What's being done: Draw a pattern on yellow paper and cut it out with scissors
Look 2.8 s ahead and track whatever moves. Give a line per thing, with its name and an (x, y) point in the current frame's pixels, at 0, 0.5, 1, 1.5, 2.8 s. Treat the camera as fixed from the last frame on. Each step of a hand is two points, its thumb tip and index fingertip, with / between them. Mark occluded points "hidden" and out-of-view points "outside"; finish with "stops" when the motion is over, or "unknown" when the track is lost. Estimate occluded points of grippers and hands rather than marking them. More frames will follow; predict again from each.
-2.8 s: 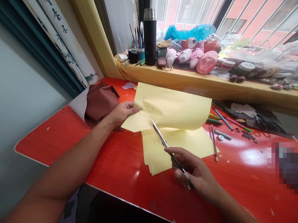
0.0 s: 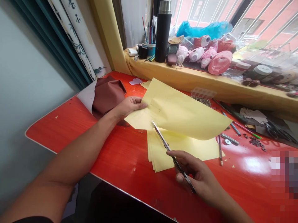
yellow paper sheet with pencil pattern: (176, 111) (173, 118) (173, 120) stops
right hand: (173, 173)/(165, 156) (170, 176)/(163, 159) (170, 176)/(163, 159) (169, 177)/(162, 161) (169, 177)/(162, 162)

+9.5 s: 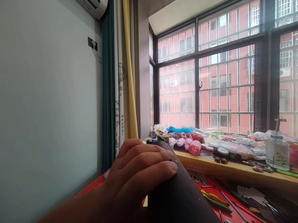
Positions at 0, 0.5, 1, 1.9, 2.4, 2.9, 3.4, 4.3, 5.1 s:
black thermos flask: (177, 186) (168, 174) (158, 159) (158, 136) stops
left hand: (177, 217)/(180, 168) (165, 201)/(175, 161) (163, 171)/(158, 155) (161, 137)/(156, 134) (161, 138)/(157, 134) (158, 142)/(154, 136) (156, 188)/(151, 184) (152, 192)/(149, 189) (154, 192)/(153, 180)

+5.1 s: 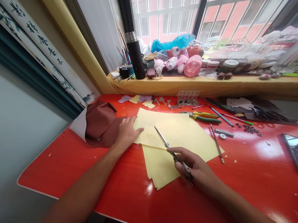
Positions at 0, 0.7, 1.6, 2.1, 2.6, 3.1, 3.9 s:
yellow paper sheet with pencil pattern: (165, 129) (156, 116) (167, 118) (166, 122) (148, 96) (160, 101) (150, 120)
metal scissors: (172, 154) (170, 154) (168, 158) (167, 159) (170, 153) (175, 151) (177, 151)
left hand: (142, 128)/(138, 117) (134, 115)/(135, 117) (134, 115)/(136, 119) (136, 117)/(137, 119) (137, 119)/(138, 114) (141, 123)/(144, 118) (146, 130)/(148, 126)
right hand: (173, 159)/(166, 154) (174, 165)/(166, 155) (172, 173)/(163, 160) (171, 175)/(162, 161) (175, 169)/(166, 155) (181, 167)/(169, 152) (181, 165)/(170, 150)

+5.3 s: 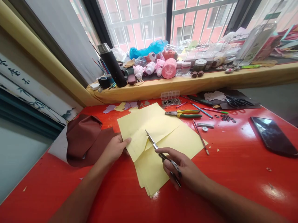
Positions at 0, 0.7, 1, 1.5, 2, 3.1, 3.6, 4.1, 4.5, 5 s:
yellow paper sheet with pencil pattern: (147, 127) (139, 111) (141, 109) (143, 112) (143, 111) (145, 113) (143, 113) (144, 114) (145, 113) (144, 116)
left hand: (134, 137)/(132, 139) (127, 131)/(130, 129) (130, 133)/(132, 127) (133, 136)/(136, 133) (133, 136)/(136, 133) (130, 134)/(133, 130) (130, 135)/(133, 130) (131, 135)/(134, 131) (129, 134)/(132, 128) (128, 133)/(131, 128)
right hand: (161, 157)/(154, 152) (163, 173)/(155, 156) (163, 171)/(156, 155) (164, 170)/(156, 153) (164, 170)/(157, 154) (162, 170)/(156, 156) (163, 168)/(157, 155) (165, 167)/(157, 155) (163, 169)/(156, 156) (163, 170)/(156, 157)

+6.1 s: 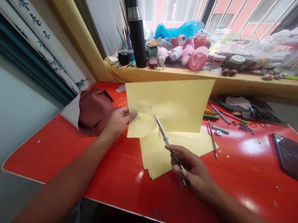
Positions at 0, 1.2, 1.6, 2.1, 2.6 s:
yellow paper sheet with pencil pattern: (168, 108) (169, 110) (170, 112) (165, 120) (165, 120)
metal scissors: (170, 149) (167, 152) (165, 154) (163, 156) (163, 156)
right hand: (170, 163)/(165, 150) (168, 166)/(162, 153) (166, 170)/(159, 156) (164, 173)/(158, 159) (164, 174)/(159, 159)

